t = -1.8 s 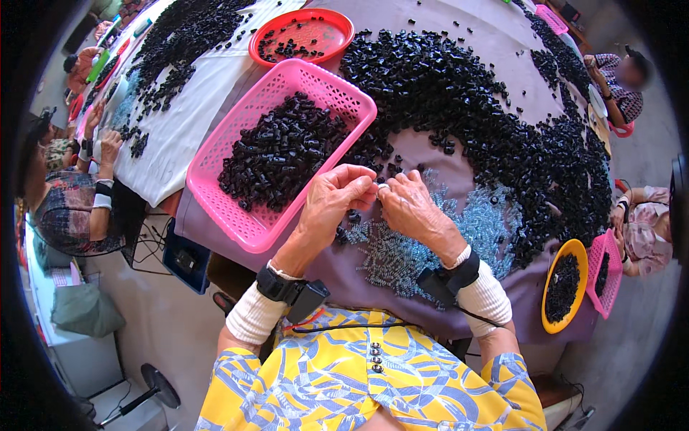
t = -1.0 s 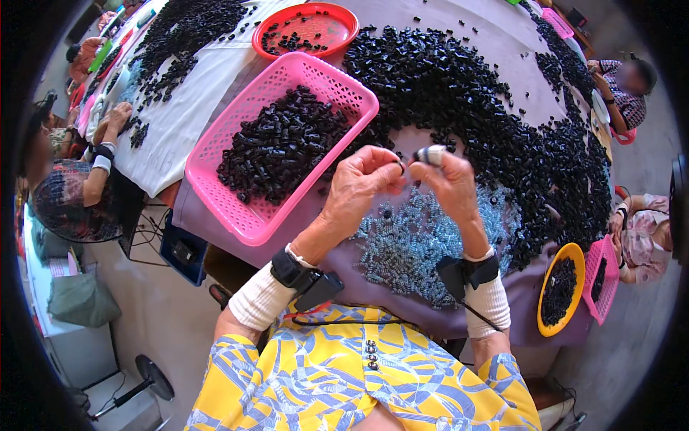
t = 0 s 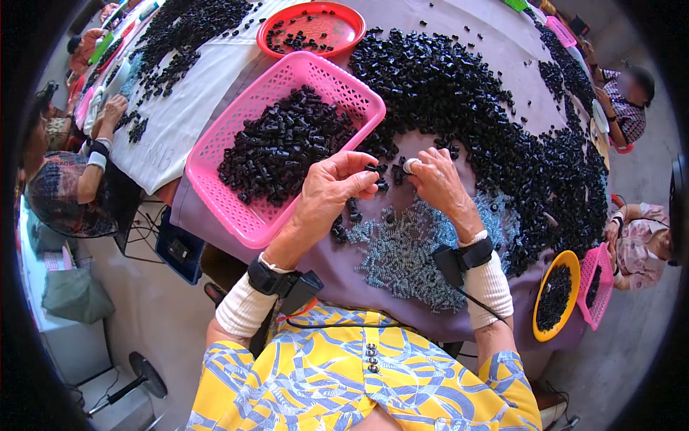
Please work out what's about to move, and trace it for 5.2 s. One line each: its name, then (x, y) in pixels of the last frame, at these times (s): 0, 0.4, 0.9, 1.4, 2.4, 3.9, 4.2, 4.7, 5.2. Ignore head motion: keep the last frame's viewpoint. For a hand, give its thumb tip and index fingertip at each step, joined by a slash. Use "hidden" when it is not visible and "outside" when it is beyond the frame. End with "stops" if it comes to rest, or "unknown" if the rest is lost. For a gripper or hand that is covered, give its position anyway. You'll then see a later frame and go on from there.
small black plastic cap: (371, 168) (383, 176) (395, 184) (397, 185) (402, 174) (408, 170) stops
left hand: (372, 173)/(374, 162) (385, 183)/(387, 170) (393, 191)/(397, 177) (398, 193)/(401, 180) (401, 182)/(406, 170) (409, 175)/(411, 166) stops
right hand: (414, 175)/(412, 173) (413, 180)/(420, 175) (413, 183)/(416, 180) (410, 188)/(418, 181) (415, 173)/(423, 163) (420, 186)/(426, 176) (427, 181)/(433, 171) (423, 176)/(430, 170) (424, 176)/(427, 169)

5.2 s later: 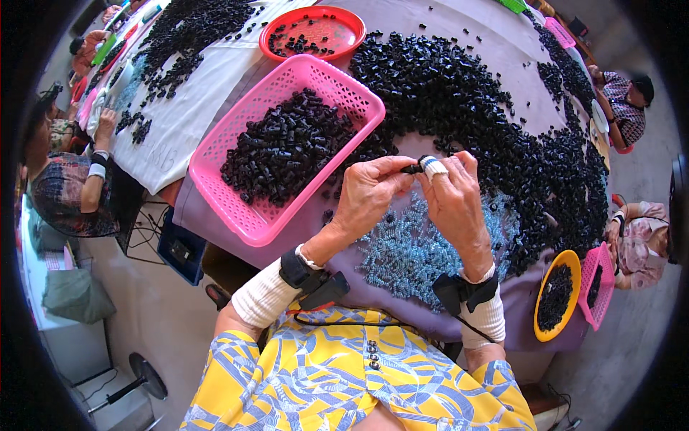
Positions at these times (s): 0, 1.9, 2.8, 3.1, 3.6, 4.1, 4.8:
left hand: (407, 179)/(412, 165) (408, 171)/(417, 185) (378, 153)/(393, 160) (279, 126)/(311, 129) (358, 150)/(372, 153) (372, 161)/(380, 163) (377, 161)/(385, 167)
right hand: (422, 176)/(425, 169) (410, 184)/(426, 180) (422, 179)/(438, 171) (432, 171)/(436, 170) (416, 173)/(417, 167) (404, 182)/(400, 179) (439, 170)/(447, 165)

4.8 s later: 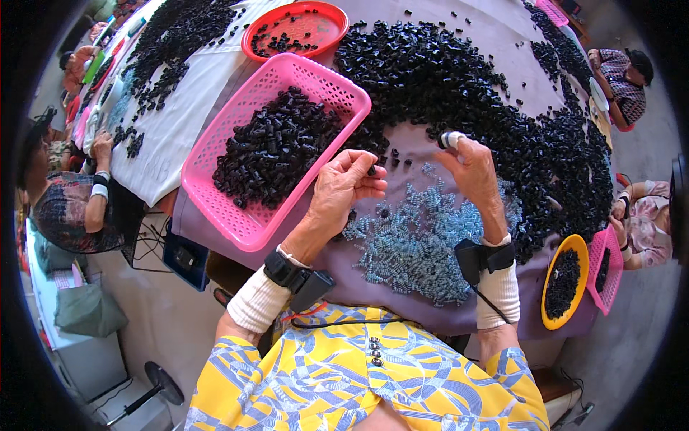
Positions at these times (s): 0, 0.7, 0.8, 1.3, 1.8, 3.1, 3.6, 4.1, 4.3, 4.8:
small black plastic cap: (371, 170) (372, 178) (372, 177) (379, 173) (389, 180) (383, 165) (353, 146) (333, 143) (330, 141) (331, 147)
left hand: (367, 155)/(376, 161) (367, 163)/(378, 162) (367, 163)/(377, 163) (385, 182)/(386, 166) (390, 188)/(394, 168) (377, 170)/(381, 158) (356, 152)/(357, 134) (336, 148)/(337, 135) (335, 146)/(336, 133) (337, 152)/(337, 139)
right hand: (433, 160)/(440, 154) (438, 168)/(439, 163) (438, 170)/(441, 165) (423, 174)/(430, 169) (400, 180)/(408, 174) (401, 171)/(404, 158) (427, 169)/(430, 163) (390, 160)/(396, 126) (357, 154)/(369, 93) (369, 132)/(392, 80)

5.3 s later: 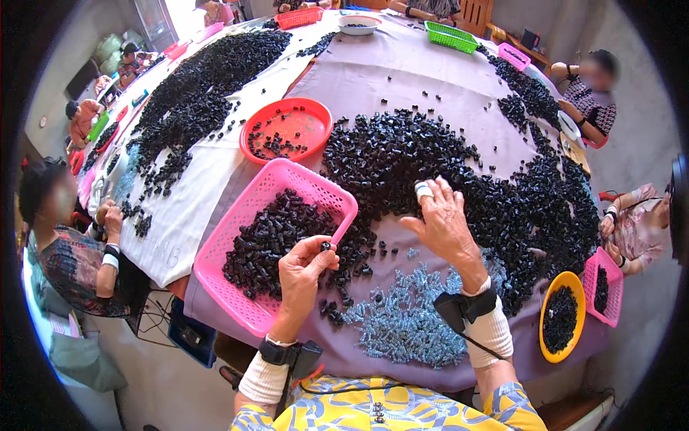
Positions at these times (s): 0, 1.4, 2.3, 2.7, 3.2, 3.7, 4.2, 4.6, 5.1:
small black plastic cap: (325, 247) (332, 241) (379, 250) (378, 248) (383, 253) (387, 257) stops
left hand: (330, 250)/(329, 238) (338, 246)/(337, 231) (384, 255)/(383, 245) (384, 254)/(384, 244) (387, 257)/(386, 247) (394, 264)/(391, 249) (391, 262)/(391, 248) stops
right hand: (398, 221)/(417, 183) (402, 242)/(402, 240) (395, 259)/(398, 248) (397, 261)/(398, 251) (405, 262)/(404, 259) (401, 255)/(404, 247) (398, 258)/(402, 250) stops

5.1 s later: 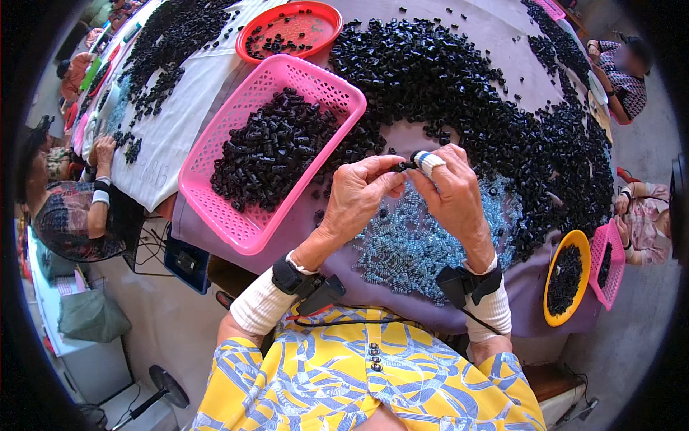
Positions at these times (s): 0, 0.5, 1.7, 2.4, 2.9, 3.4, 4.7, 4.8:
small black plastic sleeve: (409, 165) (406, 167) (408, 171) (410, 171) (406, 174) stops
left hand: (397, 176)/(402, 161) (394, 175)/(400, 162) (393, 181)/(401, 163) (396, 181)/(403, 167) (388, 180)/(400, 167) stops
right hand: (413, 173)/(420, 164) (411, 176)/(416, 169) (412, 182)/(417, 178) (417, 180)/(419, 172) (413, 185)/(416, 177) (410, 188)/(413, 183) stops

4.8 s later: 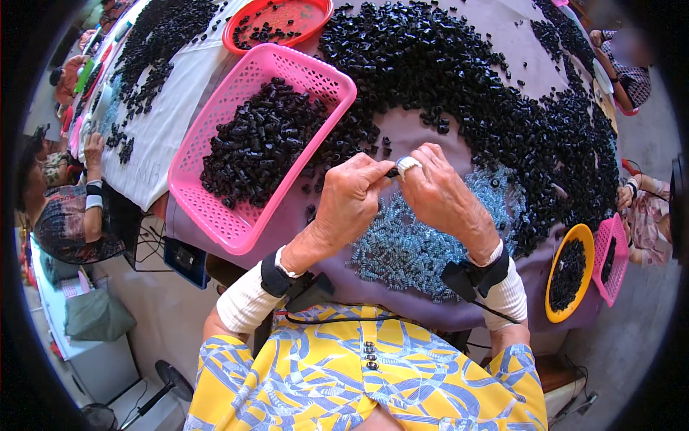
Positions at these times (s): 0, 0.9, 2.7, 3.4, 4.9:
small black plastic cap: (390, 172) (349, 143) (383, 157) (391, 164) (397, 169)
left hand: (382, 179)/(392, 162) (347, 153)/(352, 139) (381, 167)/(386, 155) (391, 175)/(394, 157) (389, 179)/(396, 161)
right hand: (408, 183)/(409, 176) (402, 162)/(407, 156) (393, 177)/(402, 166) (406, 172)/(413, 161) (410, 175)/(414, 171)

